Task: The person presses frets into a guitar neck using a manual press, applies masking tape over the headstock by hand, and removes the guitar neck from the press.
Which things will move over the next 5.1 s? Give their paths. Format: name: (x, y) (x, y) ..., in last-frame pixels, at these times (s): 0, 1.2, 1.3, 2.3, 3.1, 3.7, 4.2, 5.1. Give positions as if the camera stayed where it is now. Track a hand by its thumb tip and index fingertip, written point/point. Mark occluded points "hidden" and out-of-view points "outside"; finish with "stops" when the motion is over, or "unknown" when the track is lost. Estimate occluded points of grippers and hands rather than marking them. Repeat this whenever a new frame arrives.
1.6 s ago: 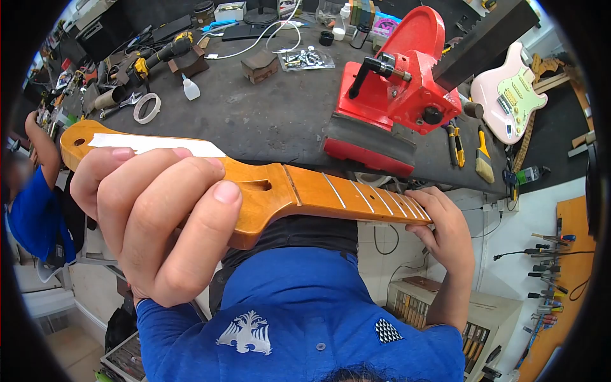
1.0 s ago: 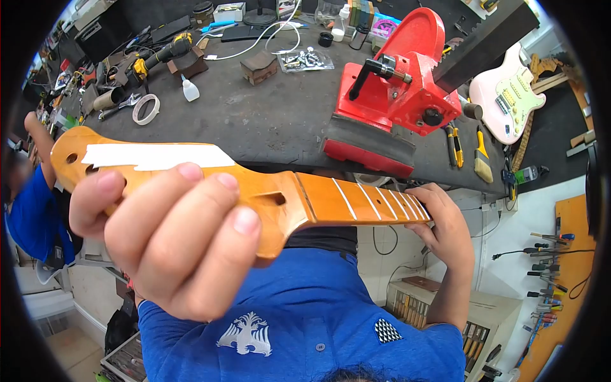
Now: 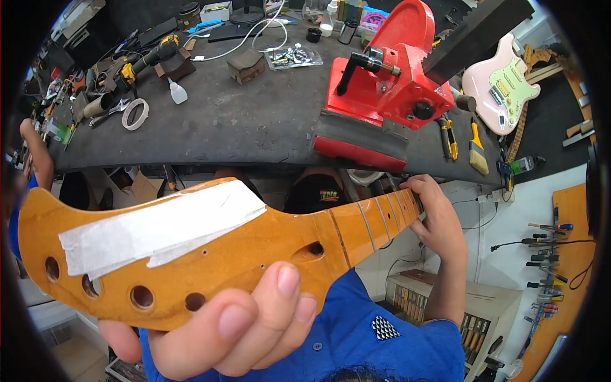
maple guitar neck with taped headstock: (334, 237) (323, 233) (313, 219) (317, 196) (321, 175) (347, 136) (351, 132) (349, 129)
left hand: (317, 313)/(289, 323) (264, 293)/(238, 290) (234, 254)/(216, 256) (231, 181)/(214, 186) (241, 168)/(233, 155) (259, 128)/(277, 88) (266, 126)/(283, 92) (268, 131)/(284, 89)
right hand: (408, 215)/(407, 186) (403, 223)/(415, 194) (401, 225)/(416, 196) (406, 228)/(424, 189) (399, 210)/(411, 173) (402, 170)/(412, 144) (402, 165)/(410, 137) (408, 162)/(414, 130)

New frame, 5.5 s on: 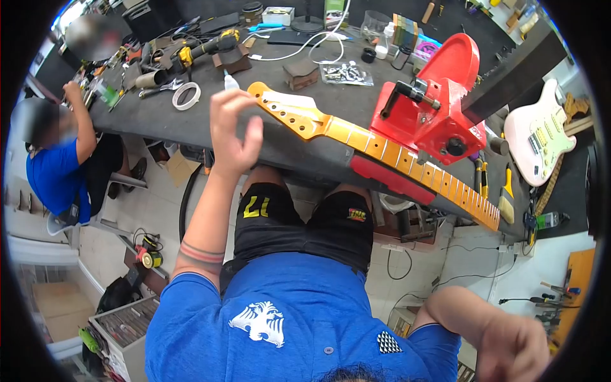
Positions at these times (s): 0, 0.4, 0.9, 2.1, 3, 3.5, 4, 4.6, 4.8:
left hand: (254, 120)/(252, 100) (202, 98)/(204, 90) (213, 97)/(213, 93) (216, 100)/(214, 92) (223, 101)/(223, 96) (226, 101)/(224, 99) (229, 102)/(229, 102) stops

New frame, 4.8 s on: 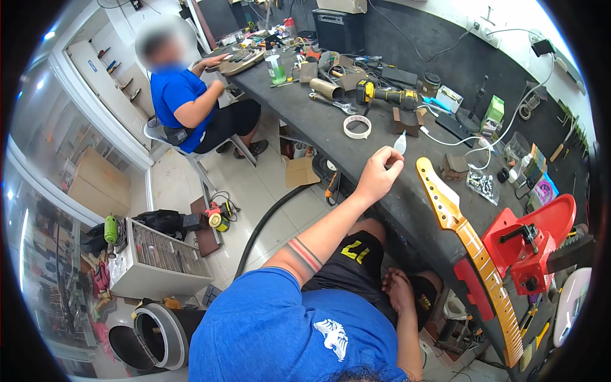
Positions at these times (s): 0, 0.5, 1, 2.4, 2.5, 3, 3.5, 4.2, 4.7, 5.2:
left hand: (401, 163)/(399, 162) (399, 153)/(400, 148) (234, 67)/outside (411, 148)/(441, 200) (406, 151)/(429, 171) (414, 162)/(419, 154) (418, 162)/(421, 155) stops

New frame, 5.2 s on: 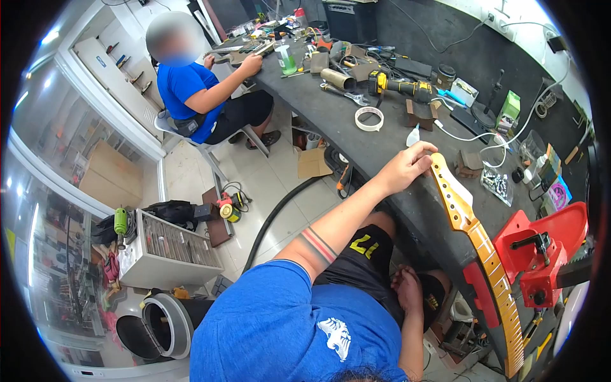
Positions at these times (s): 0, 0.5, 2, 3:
left hand: (431, 159)/(436, 153) (432, 159)/(436, 154) (420, 147)/(432, 152) (419, 151)/(429, 159)

